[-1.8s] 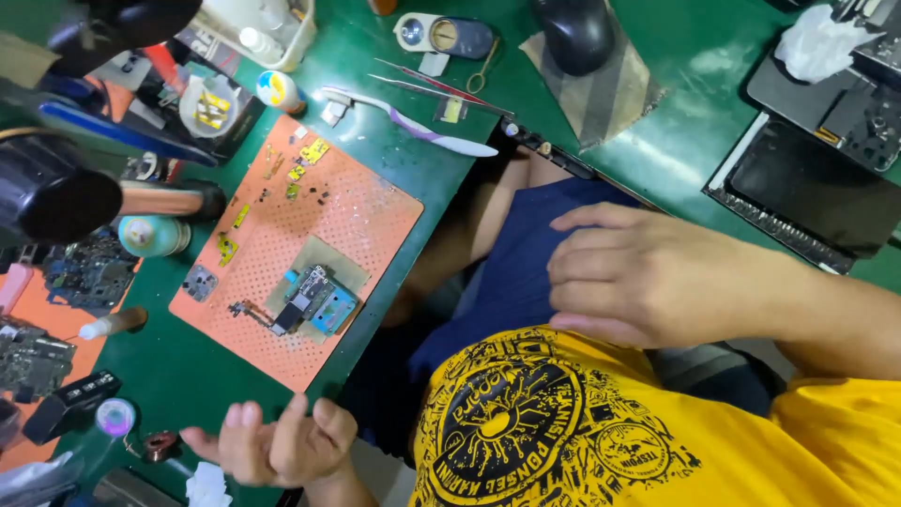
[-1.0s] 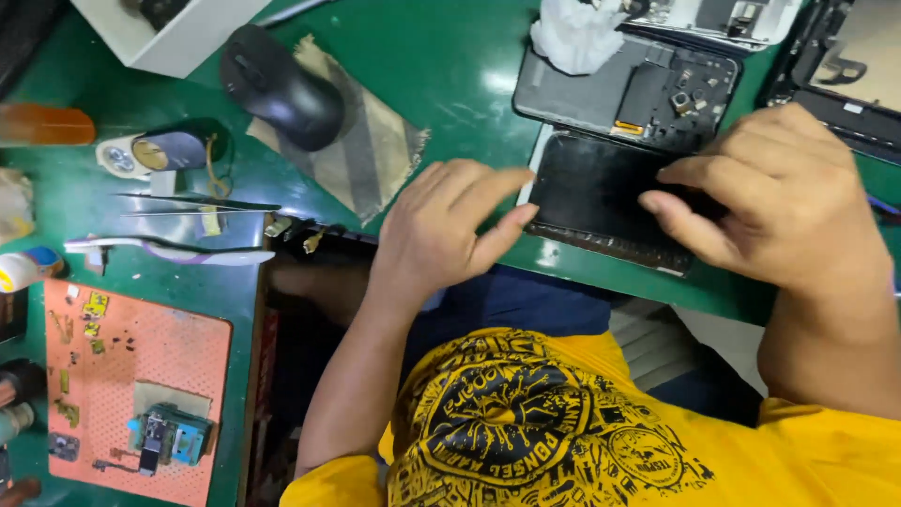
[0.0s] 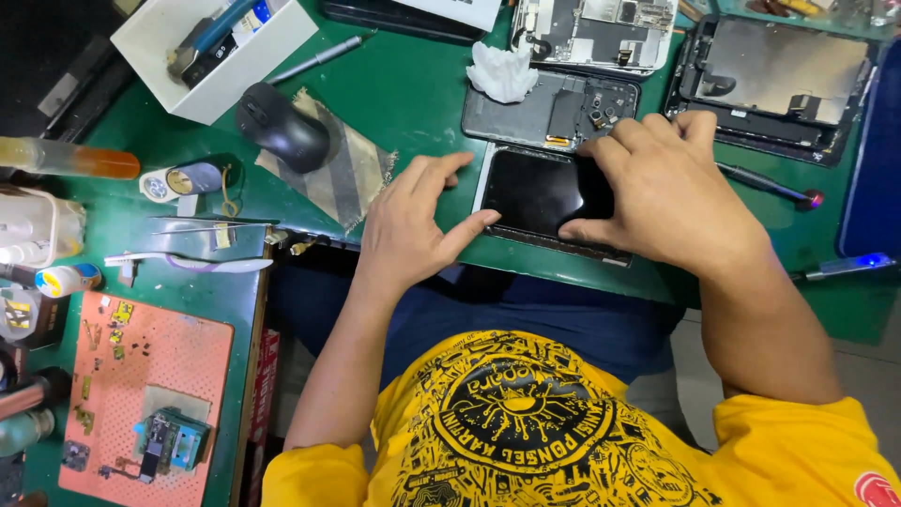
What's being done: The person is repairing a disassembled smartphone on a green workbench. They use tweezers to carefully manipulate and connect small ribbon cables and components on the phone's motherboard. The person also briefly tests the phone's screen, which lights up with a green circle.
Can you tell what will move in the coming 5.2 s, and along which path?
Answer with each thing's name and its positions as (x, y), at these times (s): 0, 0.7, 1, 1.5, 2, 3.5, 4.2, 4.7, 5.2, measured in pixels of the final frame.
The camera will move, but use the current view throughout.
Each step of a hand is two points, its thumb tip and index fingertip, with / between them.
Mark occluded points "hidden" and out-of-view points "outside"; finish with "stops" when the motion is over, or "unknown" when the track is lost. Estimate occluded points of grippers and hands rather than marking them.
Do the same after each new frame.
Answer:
opened black smartphone: (558, 194) (547, 228) (541, 229) (546, 239) (548, 233) (545, 221) (535, 250) (539, 246) (559, 236)
black multi-head charging cable with blue light: (824, 272) (824, 272) (824, 272) (824, 272) (824, 272) (824, 272) (824, 272) (824, 272) (805, 234)
left hand: (493, 213)/(469, 161) (516, 240)/(510, 205) (507, 230)/(515, 223) (490, 232)/(513, 236) (493, 229)/(517, 231) (504, 227)/(512, 214) (508, 264)/(507, 249) (511, 270)/(499, 264) (509, 251)/(513, 239)
right hand: (566, 235)/(592, 151) (566, 228)/(601, 224) (559, 229)/(595, 222) (556, 267)/(572, 236) (562, 262)/(543, 229) (586, 232)/(592, 213) (570, 276)/(574, 258) (563, 292)/(574, 278) (686, 243)/(688, 240)

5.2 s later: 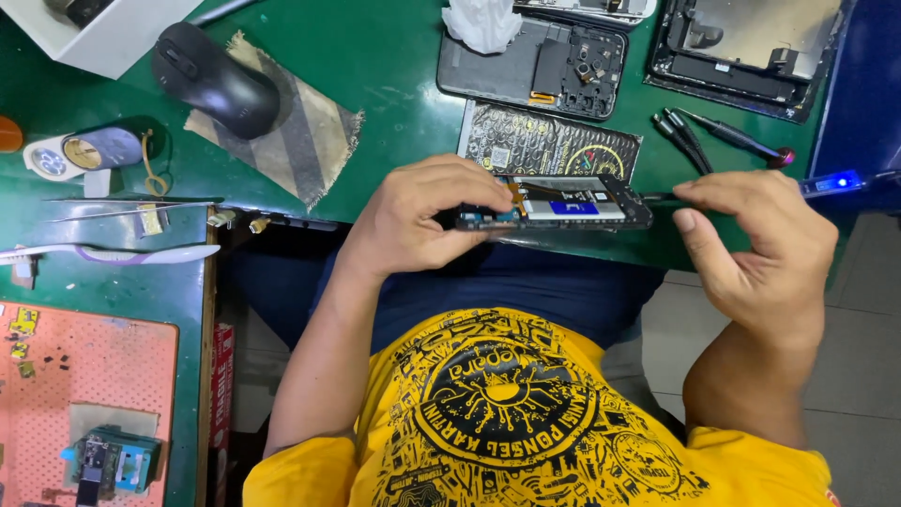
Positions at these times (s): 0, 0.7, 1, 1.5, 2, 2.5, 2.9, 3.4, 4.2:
opened black smartphone: (552, 203) (535, 178) (532, 176) (527, 178) (526, 178) stops
black multi-head charging cable with blue light: (802, 190) (769, 210) (761, 195) (798, 218) (784, 219) (777, 218) (753, 222) stops
left hand: (498, 222)/(505, 208) (481, 149)/(476, 134) (472, 146)/(471, 131) (466, 145)/(466, 132) (463, 144)/(463, 134) (468, 146)/(468, 136) (475, 148)/(471, 130) stops
right hand: (682, 205)/(684, 202) (626, 194)/(635, 188) (624, 203)/(631, 197) (651, 207)/(637, 190) (640, 206)/(627, 190) (629, 203)/(634, 130) (615, 197)/(661, 129) (502, 236)/(519, 184) (510, 241)/(517, 184)

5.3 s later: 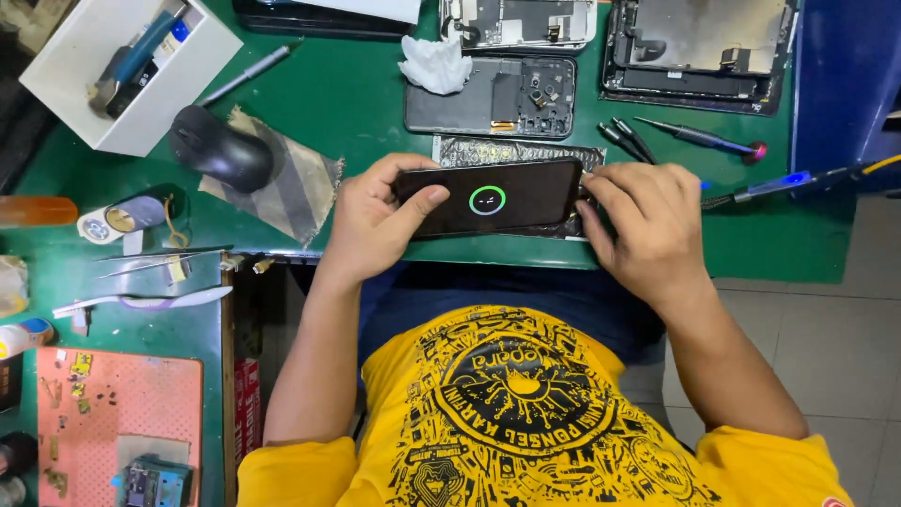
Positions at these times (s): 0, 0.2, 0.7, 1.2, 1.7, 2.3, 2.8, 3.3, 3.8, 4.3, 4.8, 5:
opened black smartphone: (489, 197) (484, 208) (484, 218) (526, 294) (519, 214) (507, 225) (505, 238) (518, 241) (539, 289) (536, 285) (526, 271) (523, 265)
black multi-head charging cable with blue light: (718, 201) (708, 205) (805, 282) stops
left hand: (440, 192)/(435, 173) (431, 199)/(429, 182) (427, 205)/(425, 192) (491, 324)/(494, 321) (506, 276)/(470, 183) (512, 269)/(462, 174) (491, 253)/(491, 219) (493, 258)/(498, 226) (489, 298)/(506, 278) (510, 315)/(508, 275) (510, 295)/(500, 264) (511, 298)/(499, 263)
right hand: (579, 195)/(585, 177) (576, 207)/(581, 196) (763, 364)/(786, 340) (626, 249)/(564, 211) (528, 277)/(536, 243) (546, 278)/(544, 240) (557, 261)/(579, 222) (526, 339)/(535, 335) (627, 347)/(653, 320) (636, 342)/(618, 300) (553, 377)/(549, 361) (540, 376)/(542, 360)

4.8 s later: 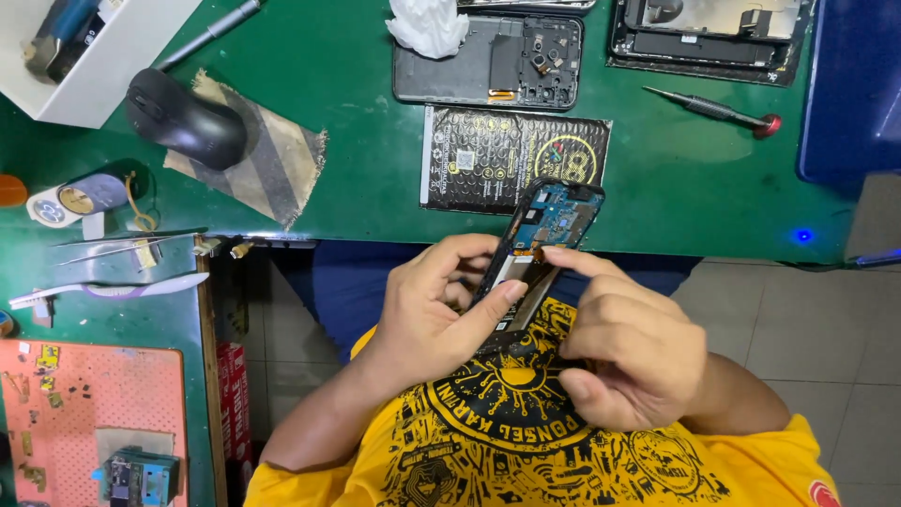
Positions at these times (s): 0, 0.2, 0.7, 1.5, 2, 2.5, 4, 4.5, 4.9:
opened black smartphone: (535, 261) (532, 254) (525, 259) (529, 246) (536, 245) (538, 232) (430, 296) (256, 396) (261, 389)
red and silver metal tweezers: (129, 242) (129, 242) (129, 242) (129, 242) (129, 242) (129, 242) (129, 242) (52, 266) outside
left hand: (515, 285)/(504, 251) (516, 287)/(502, 250) (511, 288)/(491, 245) (516, 285)/(496, 246) (513, 279)/(500, 239) (518, 267)/(506, 226) (420, 270)/(424, 250) (234, 388)/(247, 346) (252, 375)/(250, 334)
right hand: (569, 380)/(560, 359) (556, 381)/(554, 359) (537, 329)/(539, 259) (522, 322)/(530, 245) (518, 311)/(527, 238) (549, 363)/(555, 333) (482, 136)/(488, 130) (90, 270)/(89, 254) (32, 225)/outside

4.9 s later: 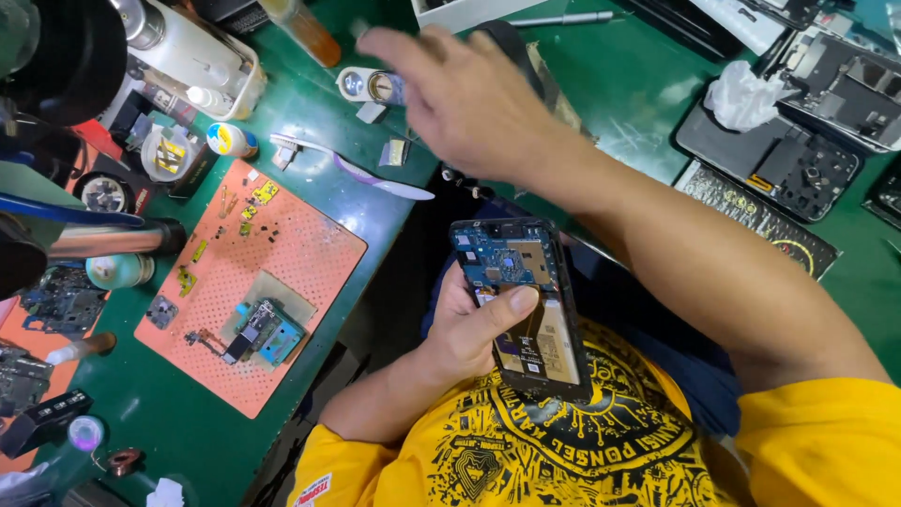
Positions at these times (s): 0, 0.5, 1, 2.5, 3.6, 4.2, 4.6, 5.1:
opened black smartphone: (521, 307) (641, 294) (669, 314) (674, 315) (667, 313) (669, 314) stops
red and silver metal tweezers: (387, 56) outside (862, 353) (865, 363) (861, 358) (863, 361) (865, 370) (863, 373)
left hand: (529, 292)/(528, 258) (658, 288)/(658, 259) (701, 306)/(691, 281) (705, 310)/(694, 280) (698, 306)/(690, 279) (701, 308)/(695, 280) (708, 309)/(701, 284) (709, 313)/(702, 290)
right hand: (413, 85)/(368, 49) outside (815, 346)/(797, 315) (802, 340)/(781, 318) (796, 334)/(777, 314) (799, 338)/(776, 319) (799, 344)/(772, 327) (791, 347)/(767, 330)

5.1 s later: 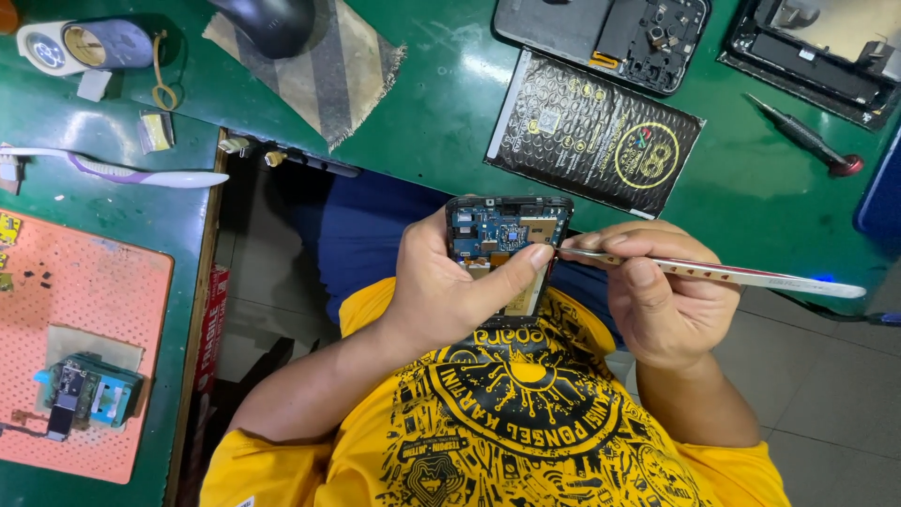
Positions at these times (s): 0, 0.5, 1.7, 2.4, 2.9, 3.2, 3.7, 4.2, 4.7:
red and silver metal tweezers: (712, 273) (712, 275) (727, 272) (746, 263) (736, 275) (729, 277) (716, 270) (725, 276) (724, 277)
left hand: (541, 249)/(532, 223) (540, 252)/(534, 227) (543, 260)/(533, 220) (540, 258)/(517, 211) (542, 258)/(518, 211) (542, 259)/(517, 214) (546, 265)/(520, 211) (548, 264)/(523, 221) (546, 261)/(536, 242)
right hand: (636, 264)/(613, 248) (635, 268)/(612, 252) (651, 273)/(628, 257) (696, 264)/(643, 232) (692, 276)/(655, 249) (677, 276)/(644, 249) (657, 270)/(629, 241) (655, 273)/(627, 255) (656, 276)/(628, 258)

